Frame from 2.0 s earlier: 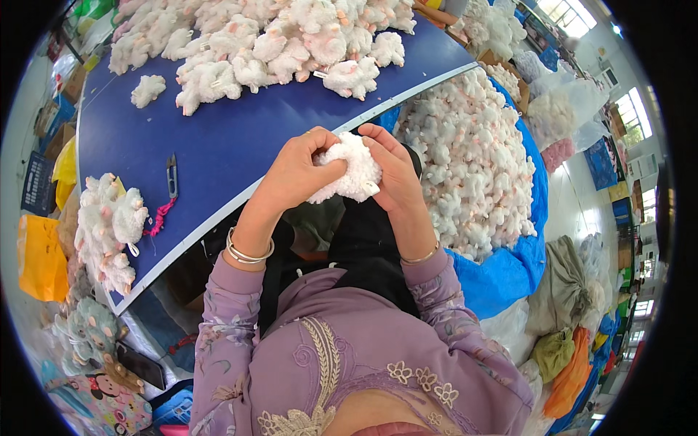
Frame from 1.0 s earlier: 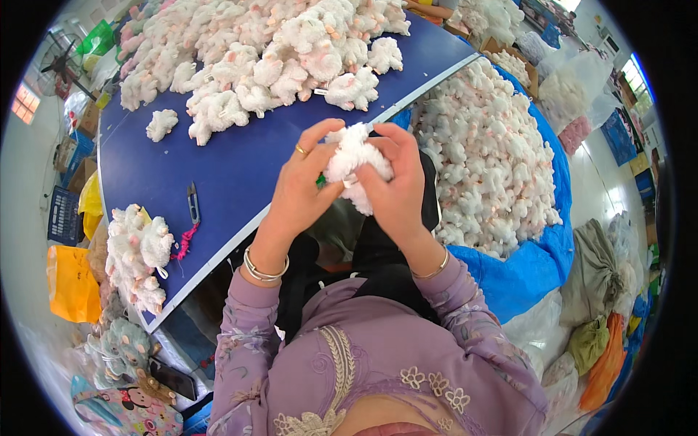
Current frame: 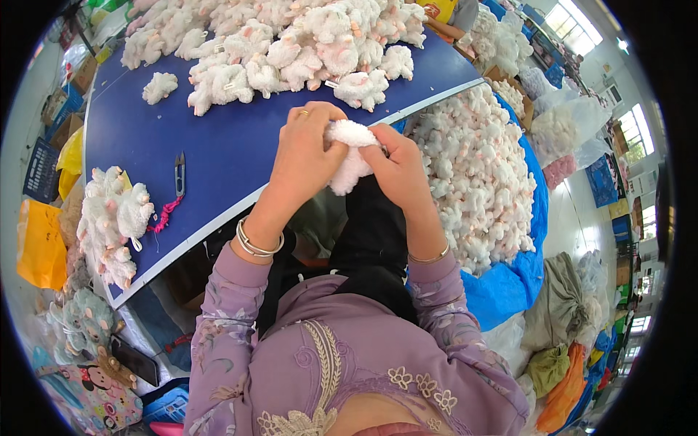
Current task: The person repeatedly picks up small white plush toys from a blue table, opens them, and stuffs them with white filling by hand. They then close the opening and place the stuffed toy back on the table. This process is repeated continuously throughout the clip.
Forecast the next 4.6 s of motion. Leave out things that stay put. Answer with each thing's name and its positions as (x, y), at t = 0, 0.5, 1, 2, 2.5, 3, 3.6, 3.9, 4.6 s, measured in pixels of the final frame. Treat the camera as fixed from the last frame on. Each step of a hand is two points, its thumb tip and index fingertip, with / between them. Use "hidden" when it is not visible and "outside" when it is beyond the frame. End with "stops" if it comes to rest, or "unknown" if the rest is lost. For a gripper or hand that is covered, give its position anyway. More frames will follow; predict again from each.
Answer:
left hand: (336, 139)/(339, 122) (347, 152)/(358, 151) (345, 156)/(345, 132) (347, 144)/(331, 126) (341, 147)/(341, 119) (346, 146)/(333, 136) (356, 155)/(335, 146) (364, 139)/(342, 129) (355, 138)/(342, 116)
right hand: (365, 147)/(358, 141) (371, 143)/(357, 134) (363, 171)/(376, 153) (332, 187)/(350, 189) (340, 179)/(355, 169) (339, 181)/(361, 169) (355, 174)/(373, 165) (353, 175)/(369, 165) (363, 170)/(383, 157)

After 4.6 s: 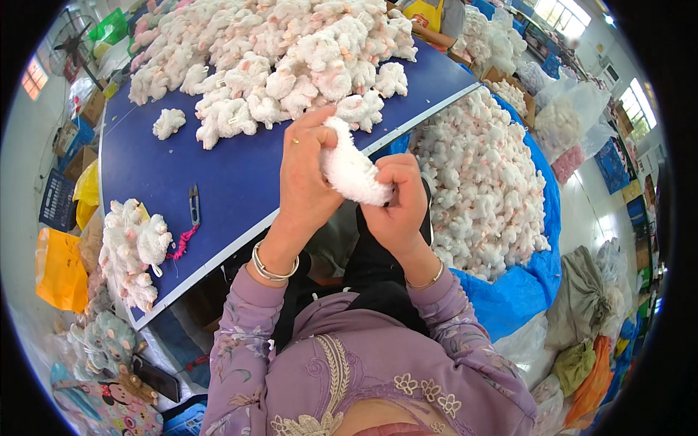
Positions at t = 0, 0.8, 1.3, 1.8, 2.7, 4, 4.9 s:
white plush toy: (351, 167) (370, 181) (362, 191) (355, 182) (348, 190) (341, 149) (350, 158)
left hand: (350, 162)/(334, 143) (356, 175)/(361, 167) (350, 185)/(352, 170) (342, 169)/(335, 151) (330, 185)/(326, 175) (339, 161)/(340, 157) (355, 167)/(353, 166)
right hand: (360, 191)/(376, 177) (382, 160)/(375, 150) (366, 160)/(369, 156) (373, 166)/(384, 163) (358, 192)/(352, 174) (366, 158)/(373, 150) (375, 154)/(379, 161)

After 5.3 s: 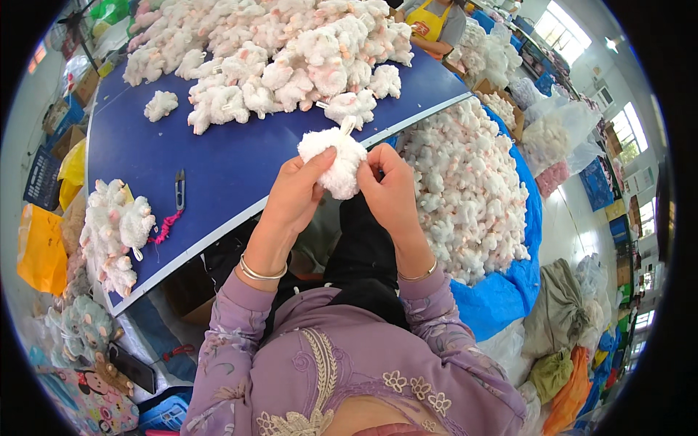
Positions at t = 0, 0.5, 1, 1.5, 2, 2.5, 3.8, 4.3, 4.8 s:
white plush toy: (336, 159) (339, 166) (338, 154) (337, 165) (344, 170) (346, 169) (336, 162) (342, 166) (343, 172)
left hand: (329, 144)/(341, 148) (346, 172)/(348, 171) (346, 160)/(345, 155) (331, 158)/(339, 161) (327, 157)/(338, 163) (339, 171)/(344, 168) (344, 175)/(342, 168) (336, 176)/(336, 167) (338, 178)/(346, 179)
right hand: (360, 163)/(367, 169) (364, 158)/(370, 163) (358, 167)/(360, 162) (354, 181)/(356, 171) (364, 172)/(365, 156) (368, 164)/(371, 156) (344, 184)/(347, 183) (356, 183)/(357, 189) (366, 174)/(365, 184)

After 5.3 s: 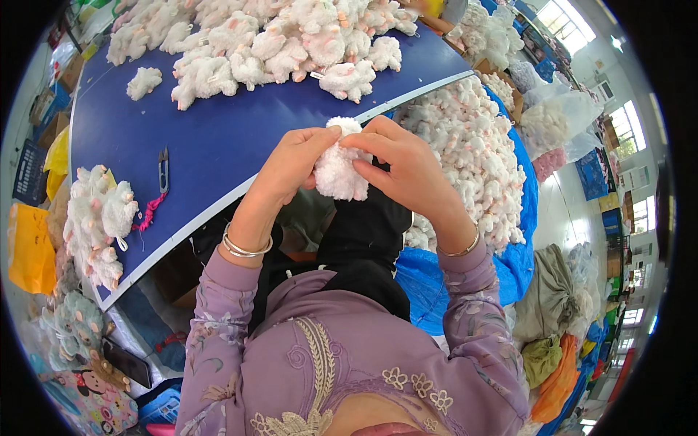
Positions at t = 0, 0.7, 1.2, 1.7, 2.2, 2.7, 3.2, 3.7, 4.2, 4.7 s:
white plush toy: (341, 163) (364, 146) (384, 147) (368, 163) (363, 152) (355, 169) (353, 178) (360, 188) (407, 125) (431, 100)
left hand: (334, 128)/(342, 151) (344, 147)/(350, 131) (355, 162)/(351, 150) (355, 130)/(344, 124) (329, 95)/(336, 90) (346, 98)/(336, 137) (333, 115)/(316, 144) (359, 120)/(334, 150) (344, 58)/(355, 78) (427, 113)/(417, 112)
right hand: (360, 164)/(352, 147) (377, 148)/(379, 128) (381, 146)/(416, 148) (367, 165)/(377, 147) (377, 163)/(384, 143) (368, 179)/(363, 159) (373, 188)/(359, 171) (376, 201)/(359, 180) (421, 129)/(412, 108) (446, 111)/(444, 98)

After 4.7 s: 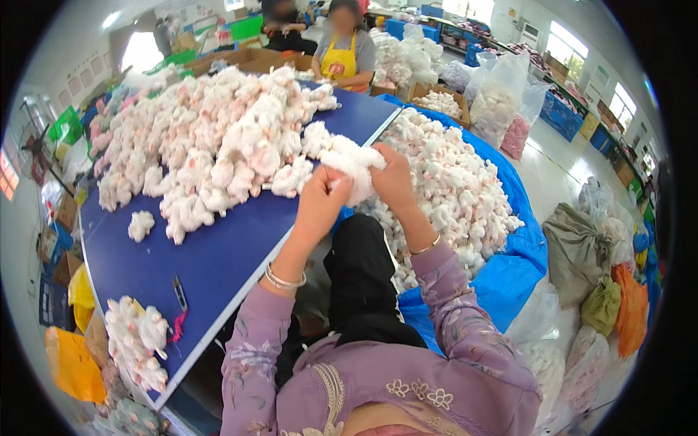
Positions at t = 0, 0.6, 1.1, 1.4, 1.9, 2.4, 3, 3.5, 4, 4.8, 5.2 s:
white plush toy: (351, 167) (376, 146) (368, 168) (365, 173) (320, 168) (313, 191) (312, 194) (320, 169) (338, 107) (344, 74) (354, 71)
left hand: (349, 181)/(343, 184) (281, 104)/(220, 59) (378, 78)/outside (370, 89)/outside (404, 223)/(418, 197) (310, 170)/(308, 181) (334, 209)/(325, 208) (336, 185)/(328, 184) (345, 146)/(336, 149) (349, 117)/(340, 127) (359, 115)/(349, 124)
right hand: (370, 168)/(363, 158) (383, 158)/(386, 147) (374, 174)/(369, 149) (369, 177)/(364, 153) (328, 170)/(326, 157) (330, 203)/(323, 183) (355, 194)/(374, 193) (359, 190)/(369, 176) (361, 167)/(357, 153) (357, 130)/(366, 114) (367, 126)/(374, 115)

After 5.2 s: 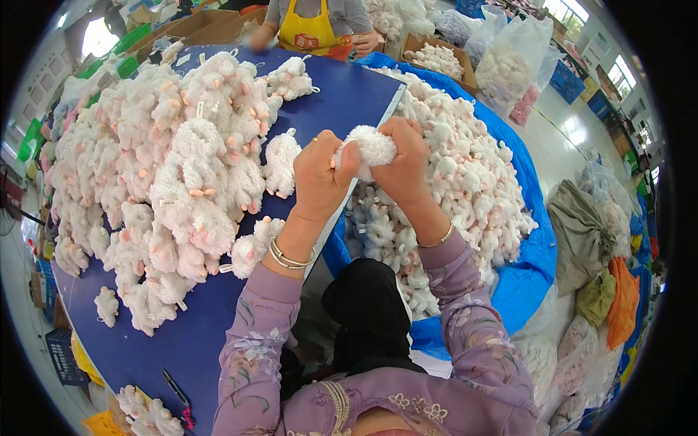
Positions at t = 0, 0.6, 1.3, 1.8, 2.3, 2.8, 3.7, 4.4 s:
white plush toy: (366, 149) (335, 103) (163, 184) (163, 184) (163, 184) (163, 184) hidden hidden
white plush toy: (255, 246) hidden hidden (254, 256) (232, 294) (237, 293) stops
left hand: (354, 143)/(336, 159) (316, 88)/(308, 109) (301, 222)/(297, 192) (263, 287)/(251, 265) (240, 313)/(226, 299) stops
right hand: (366, 151)/(381, 137) (375, 91)/(366, 91) (358, 184)/(363, 177) (280, 225)/(286, 208) (237, 284)/(239, 263) (241, 277)/(245, 267) (243, 276)/(246, 271) (242, 278)/(245, 272)

